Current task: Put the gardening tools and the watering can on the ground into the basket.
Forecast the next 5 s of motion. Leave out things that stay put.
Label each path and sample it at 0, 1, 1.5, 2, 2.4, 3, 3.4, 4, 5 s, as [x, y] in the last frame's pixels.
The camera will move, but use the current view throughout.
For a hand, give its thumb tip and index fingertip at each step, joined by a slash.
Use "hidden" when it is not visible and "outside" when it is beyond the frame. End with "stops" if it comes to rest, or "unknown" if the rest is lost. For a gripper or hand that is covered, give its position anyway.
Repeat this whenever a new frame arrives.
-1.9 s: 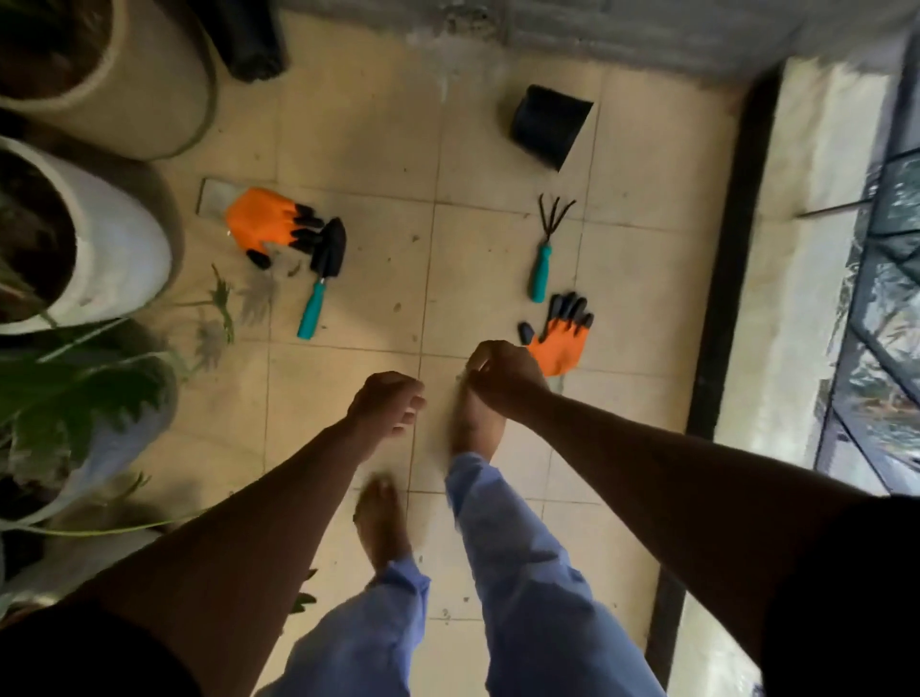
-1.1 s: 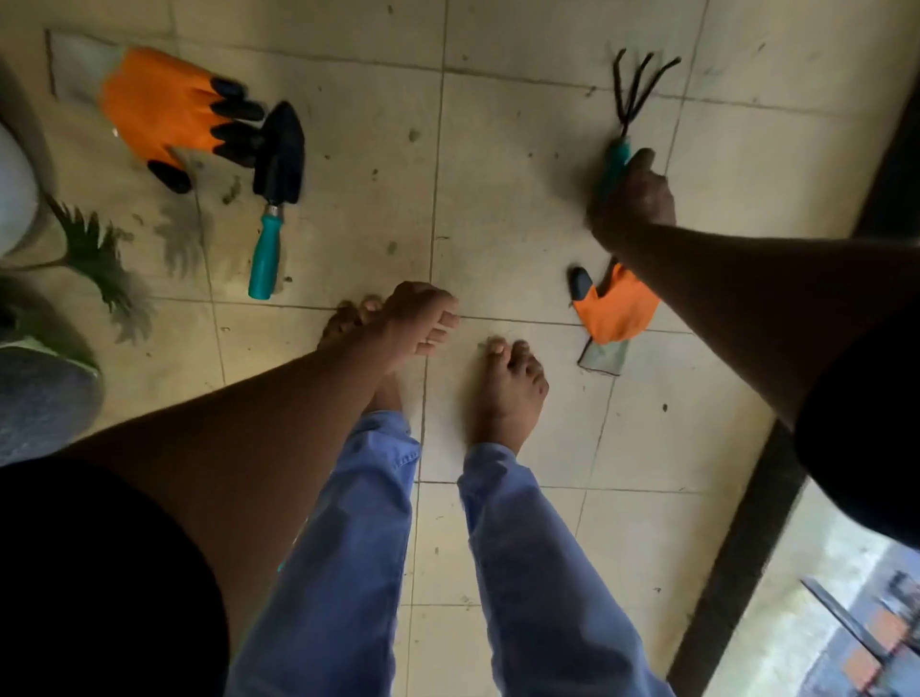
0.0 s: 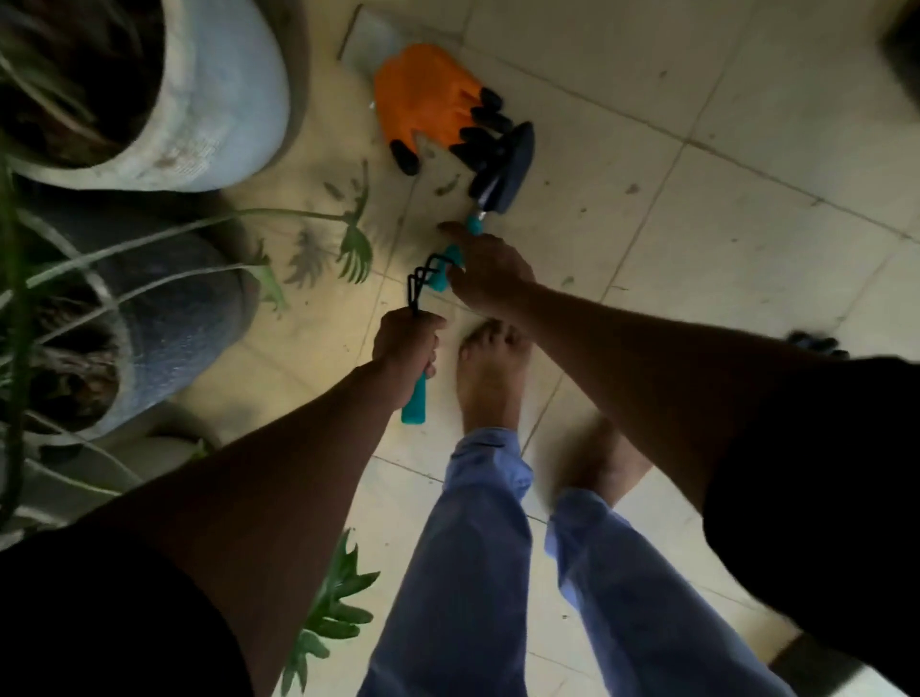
three-pronged hand rake with teal handle: [417, 342] [661, 463] [776, 624] outside outside outside outside outside outside
black trowel with teal handle: [482, 210] [821, 397] outside outside outside outside outside outside outside
left hand: [445, 328]/[442, 330] [730, 462]/[738, 478] outside/[813, 646] outside outside outside outside outside outside
right hand: [449, 266]/[444, 227] [760, 467]/[790, 444] outside outside outside outside outside outside outside

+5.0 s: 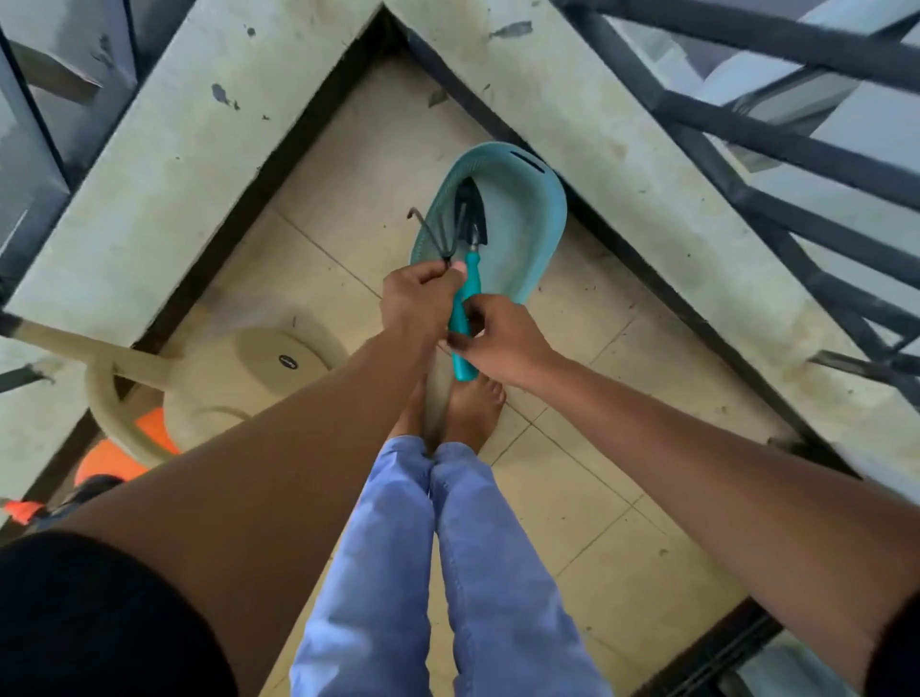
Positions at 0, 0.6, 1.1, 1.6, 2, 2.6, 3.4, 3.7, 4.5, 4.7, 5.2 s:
three-pronged hand rake with teal handle: [450, 287] [493, 231] [485, 240] stops
left hand: [464, 262]/[466, 278] [448, 339]/[450, 306] [454, 340]/[448, 303] [328, 508]/[338, 499] outside outside outside outside outside outside outside
right hand: [444, 336]/[459, 332] [482, 272]/[493, 263] [514, 351]/[519, 305] [362, 456]/[380, 461] outside outside outside outside outside outside outside

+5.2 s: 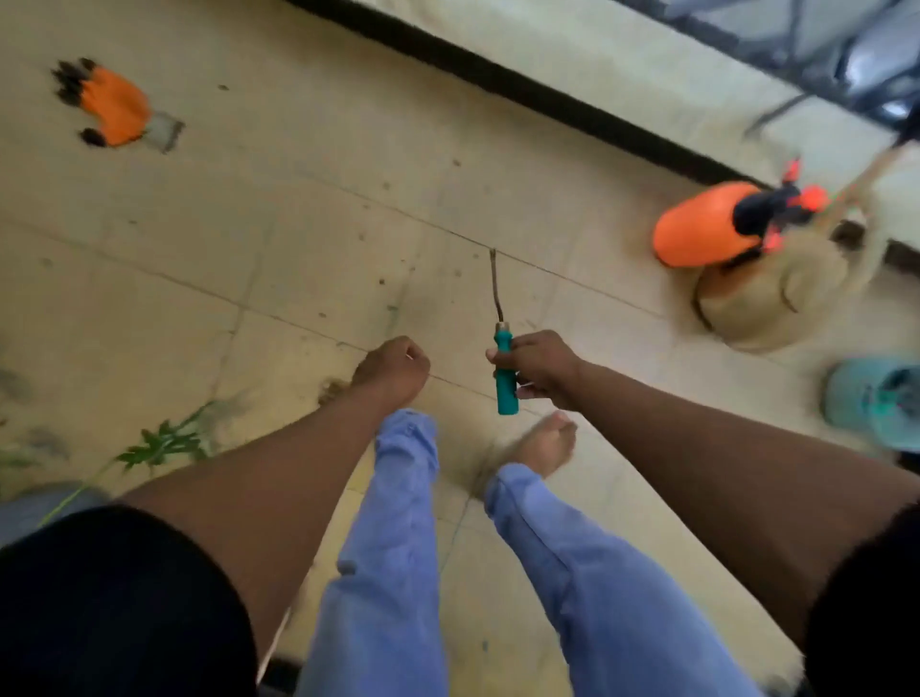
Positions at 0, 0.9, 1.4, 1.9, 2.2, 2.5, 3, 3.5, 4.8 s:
thin weeder with teal handle: [503, 333] [865, 475] [908, 455] [891, 404] [891, 404] [891, 404] [891, 404] hidden hidden
left hand: [422, 357]/[424, 362] [860, 410]/[842, 405] [902, 395]/outside [891, 414]/outside [898, 406]/outside outside [907, 443]/[874, 414] [597, 448]/[593, 433] [72, 167]/[83, 167]
right hand: [489, 354]/[500, 364] [892, 483]/[887, 502] outside/[916, 467] [916, 419]/[912, 420] outside/[917, 434] outside outside [670, 388]/[665, 382] [108, 98]/[118, 108]

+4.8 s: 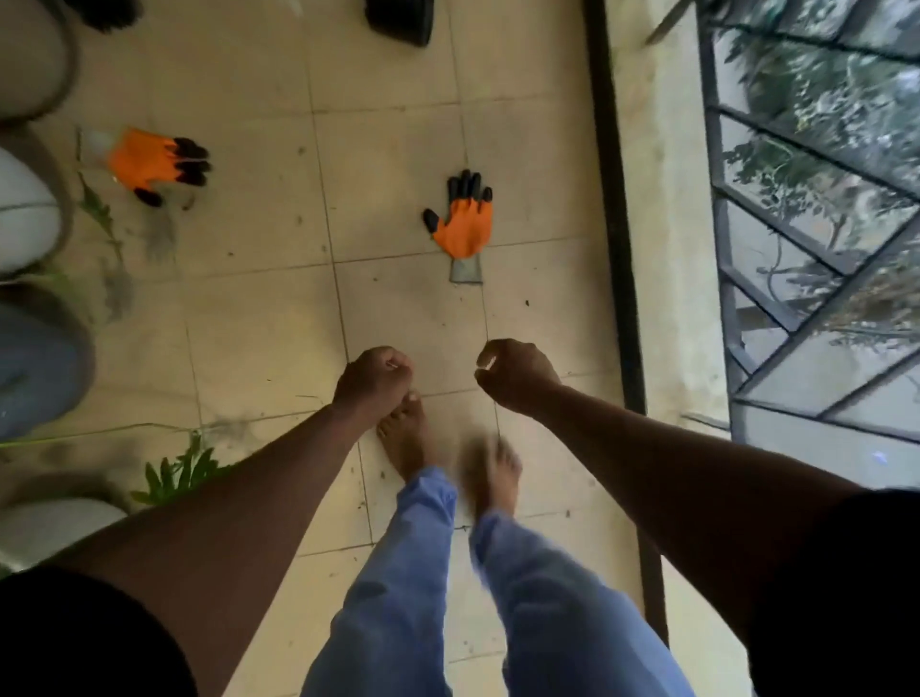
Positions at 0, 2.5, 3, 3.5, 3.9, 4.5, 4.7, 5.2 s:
orange and black gardening glove: [463, 227] [237, 250] [241, 259] [139, 224] [161, 292] [331, 467] [369, 515] [388, 638]
orange and black gardening glove: [145, 160] [102, 144] [99, 139] [14, 90] [140, 248] [301, 413] [292, 468] outside
left hand: [410, 371]/[415, 376] [250, 250]/[243, 264] [262, 251]/[266, 266] [136, 215]/[150, 225] [174, 304]/[184, 284] [354, 457]/[344, 451] [395, 510]/[377, 497] [400, 623]/[379, 613]
right hand: [482, 370]/[477, 367] [178, 153]/[135, 160] [142, 141]/[143, 155] [94, 106]/[70, 93] [159, 236]/[178, 243] [307, 372]/[292, 387] [304, 430]/[304, 451] [343, 661]/[333, 677]

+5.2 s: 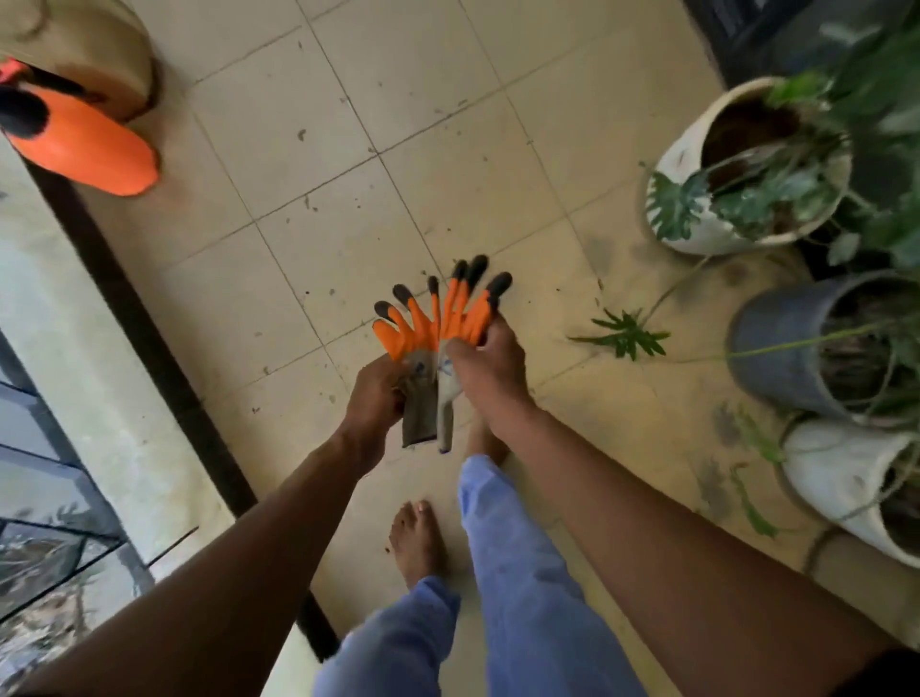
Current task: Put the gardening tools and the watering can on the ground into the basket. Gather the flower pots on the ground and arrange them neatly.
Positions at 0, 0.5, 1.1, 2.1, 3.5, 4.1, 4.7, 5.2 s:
orange and black gardening glove: [463, 331] [373, 194] [274, 26] outside outside outside stops
left hand: [408, 365]/[429, 361] [357, 186]/[386, 193] outside/[257, 9] outside outside outside outside [239, 64]/[237, 76]
right hand: [449, 338]/[453, 323] [396, 177]/[409, 143] outside outside outside outside outside [169, 56]/[182, 65]

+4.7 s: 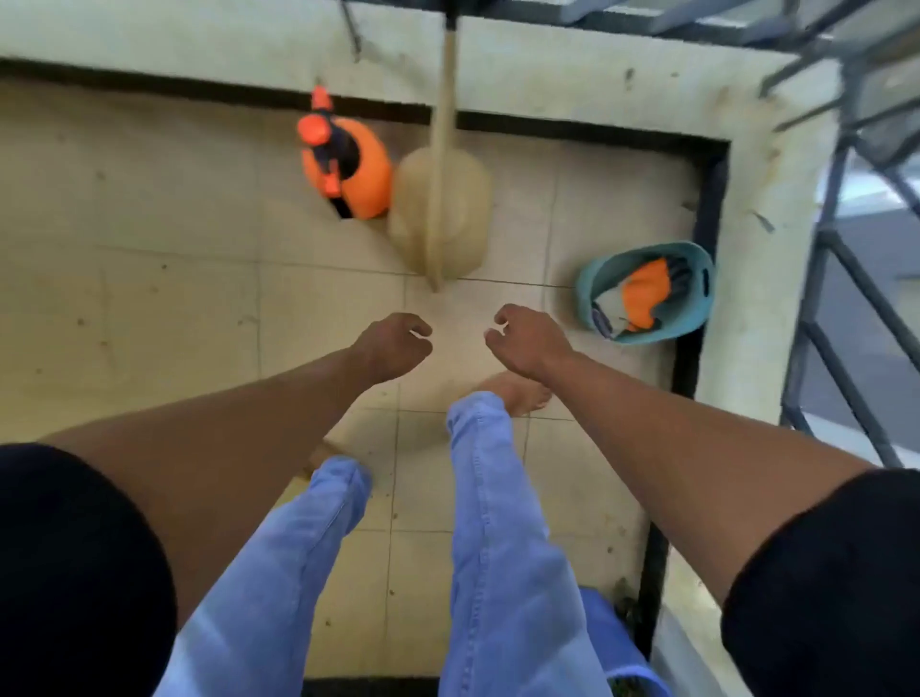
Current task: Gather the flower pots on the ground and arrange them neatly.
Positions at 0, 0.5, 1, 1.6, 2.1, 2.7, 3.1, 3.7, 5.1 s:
left hand: [424, 347]/[429, 338] [100, 418]/[116, 403] outside outside outside outside outside outside outside
right hand: [489, 331]/[498, 322] [143, 363]/[172, 359] outside outside outside outside outside outside outside

